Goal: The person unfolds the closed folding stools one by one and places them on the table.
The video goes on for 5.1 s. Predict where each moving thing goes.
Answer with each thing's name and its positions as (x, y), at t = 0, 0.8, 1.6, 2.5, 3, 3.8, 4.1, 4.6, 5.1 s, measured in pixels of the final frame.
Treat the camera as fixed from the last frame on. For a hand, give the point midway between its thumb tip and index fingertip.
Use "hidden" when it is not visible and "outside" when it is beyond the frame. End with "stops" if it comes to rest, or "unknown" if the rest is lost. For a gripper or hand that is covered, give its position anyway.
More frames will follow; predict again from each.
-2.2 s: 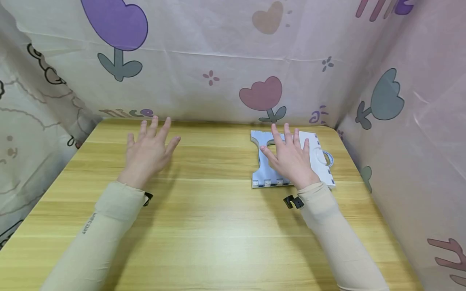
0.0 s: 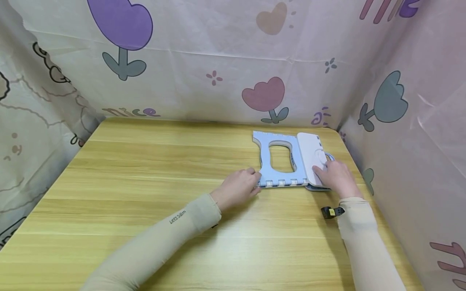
blue and white folding stool: (292, 160) (280, 161) (259, 160) (244, 159) (244, 159) (247, 153) (250, 149) (252, 145) (250, 143)
left hand: (255, 187) (245, 187) (225, 189) (210, 188) (217, 185) (218, 184) (221, 185) stops
right hand: (318, 167) (305, 168) (284, 164) (268, 162) (273, 167) (280, 157) (281, 150) (280, 141) (272, 135)

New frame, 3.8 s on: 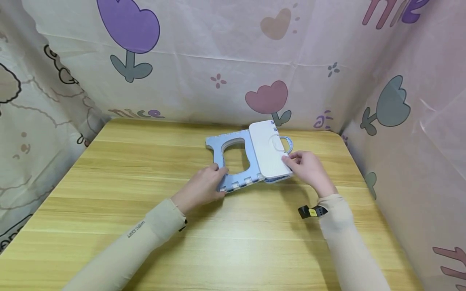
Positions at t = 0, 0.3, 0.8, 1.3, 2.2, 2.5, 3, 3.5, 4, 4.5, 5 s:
blue and white folding stool: (250, 155) (252, 151) (254, 147) (253, 145) (246, 144) (245, 144) (245, 144) (240, 144) (242, 144) stops
left hand: (221, 185) (223, 186) (224, 188) (226, 186) (231, 188) (230, 189) (230, 189) (229, 190) (227, 190) (223, 190) (218, 189)
right hand: (282, 159) (283, 152) (282, 144) (275, 137) (259, 135) (256, 147) (240, 176) (234, 177) (240, 178) (250, 176) (259, 176)

